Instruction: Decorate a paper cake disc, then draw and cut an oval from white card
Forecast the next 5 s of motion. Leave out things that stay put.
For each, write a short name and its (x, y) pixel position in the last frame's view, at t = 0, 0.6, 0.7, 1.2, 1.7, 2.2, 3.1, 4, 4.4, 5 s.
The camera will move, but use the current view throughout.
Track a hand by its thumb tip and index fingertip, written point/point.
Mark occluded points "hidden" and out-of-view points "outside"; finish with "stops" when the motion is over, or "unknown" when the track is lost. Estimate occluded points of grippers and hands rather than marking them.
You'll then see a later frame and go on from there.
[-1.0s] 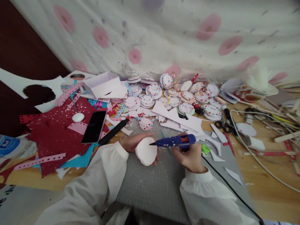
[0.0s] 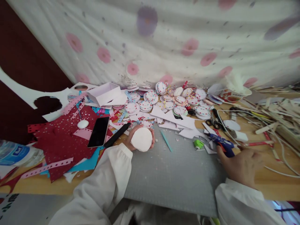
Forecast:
large white paper cake disc: (142, 139) (143, 139) (144, 138) (153, 144) (154, 141) stops
tiny white foam spacer: (156, 140) (160, 137) (160, 137) (166, 137) (158, 142) (157, 142) (156, 142) (156, 140) stops
left hand: (143, 123)/(154, 135) (146, 126)/(155, 135) (146, 124)/(155, 132) (150, 129)/(159, 137) (150, 139)/(158, 133) (153, 141)/(159, 133) (156, 143)/(159, 134) (152, 133)/(157, 132) stops
right hand: (219, 145)/(232, 147) (158, 141)/(156, 142) (161, 139)/(161, 137) (167, 138)/(166, 138) (160, 145)/(160, 143) (159, 144)/(158, 144) (159, 144)/(158, 146) (167, 140)/(162, 149) (167, 139)/(162, 148) (174, 135)/(165, 133)

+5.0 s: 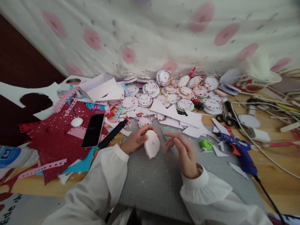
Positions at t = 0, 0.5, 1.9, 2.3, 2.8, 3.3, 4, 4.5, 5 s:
large white paper cake disc: (152, 144) (151, 146) (156, 133) (157, 136) (156, 136) (157, 136) (156, 149) (157, 147) (157, 147)
small dotted paper cake disc: (144, 122) (144, 122) (144, 122) (144, 122) (144, 122) (144, 122) (145, 123) (139, 125) (152, 128)
tiny white foam spacer: (153, 143) (154, 144) (154, 136) (156, 139) (156, 139) (155, 138) (155, 142) stops
left hand: (147, 137)/(156, 133) (151, 141)/(158, 135) (157, 139)/(153, 131) (158, 142)/(155, 134) (157, 141)/(155, 132) (157, 142)/(155, 134) (147, 127)/(147, 120) (135, 122)/(137, 122) (144, 126)/(154, 129)
right hand: (175, 138)/(164, 135) (157, 146)/(154, 146) (162, 138)/(165, 138) (161, 139)/(162, 138) (161, 140)/(162, 140) (160, 139)/(163, 140) (160, 144)/(157, 142) (162, 143)/(159, 132) (162, 142)/(161, 126)

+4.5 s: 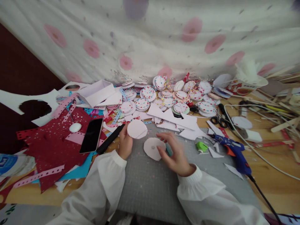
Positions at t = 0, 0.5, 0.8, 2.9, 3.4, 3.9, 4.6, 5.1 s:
blue hot glue gun: (233, 148) (233, 148) (233, 148) (233, 148) (251, 145) (268, 144) (182, 131) (177, 136)
small dotted paper cake disc: (137, 129) (150, 132) (146, 131) (143, 127) (146, 131) (146, 136) (146, 144) (148, 142)
left hand: (133, 126)/(135, 126) (141, 130)/(152, 132) (140, 135)/(147, 130) (144, 134)/(143, 123) (142, 132)/(145, 123) (140, 140)/(149, 126) (142, 148)/(151, 132) (144, 145)/(151, 132)
right hand: (159, 146)/(156, 136) (159, 145)/(158, 130) (158, 151)/(151, 139) unknown

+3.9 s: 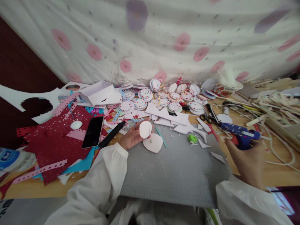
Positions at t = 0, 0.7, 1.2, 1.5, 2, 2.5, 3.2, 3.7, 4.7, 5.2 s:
blue hot glue gun: (243, 134) (176, 126) (172, 131) stops
left hand: (141, 132)/(148, 121) (142, 138)/(149, 126) stops
right hand: (223, 136)/(235, 142) (171, 130)/(178, 129) (170, 132)/(175, 130) (170, 134)/(174, 130) (170, 133)/(174, 128) (170, 133)/(174, 130) stops

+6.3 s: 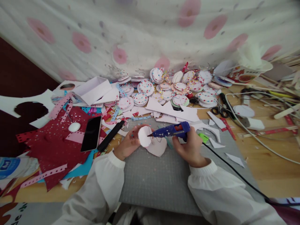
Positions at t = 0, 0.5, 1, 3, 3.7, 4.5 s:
large white paper cake disc: (157, 146) (157, 146) (157, 146) (157, 146) (157, 146) (158, 138)
blue hot glue gun: (174, 131) (175, 131) (176, 130) hidden (242, 143) (242, 143)

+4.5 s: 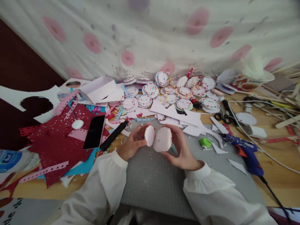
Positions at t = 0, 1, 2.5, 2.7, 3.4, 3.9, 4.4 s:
large white paper cake disc: (163, 140) (161, 141) (165, 133) (168, 131) (157, 134) (157, 141) (158, 141)
small dotted paper cake disc: (149, 136) (155, 140) (160, 132) (160, 128) (157, 141) (158, 146) (158, 146)
left hand: (147, 142)/(150, 125) (155, 152)/(156, 129) (151, 140)/(152, 128) (137, 127)/(143, 122) (153, 143)/(150, 132) (153, 146)/(155, 137) (153, 146)/(156, 137)
right hand: (163, 151)/(167, 127) (159, 153)/(162, 127) (160, 144)/(168, 123) (164, 142)/(173, 122) (159, 145)/(161, 133) (162, 146)/(158, 138) (165, 144)/(158, 138)

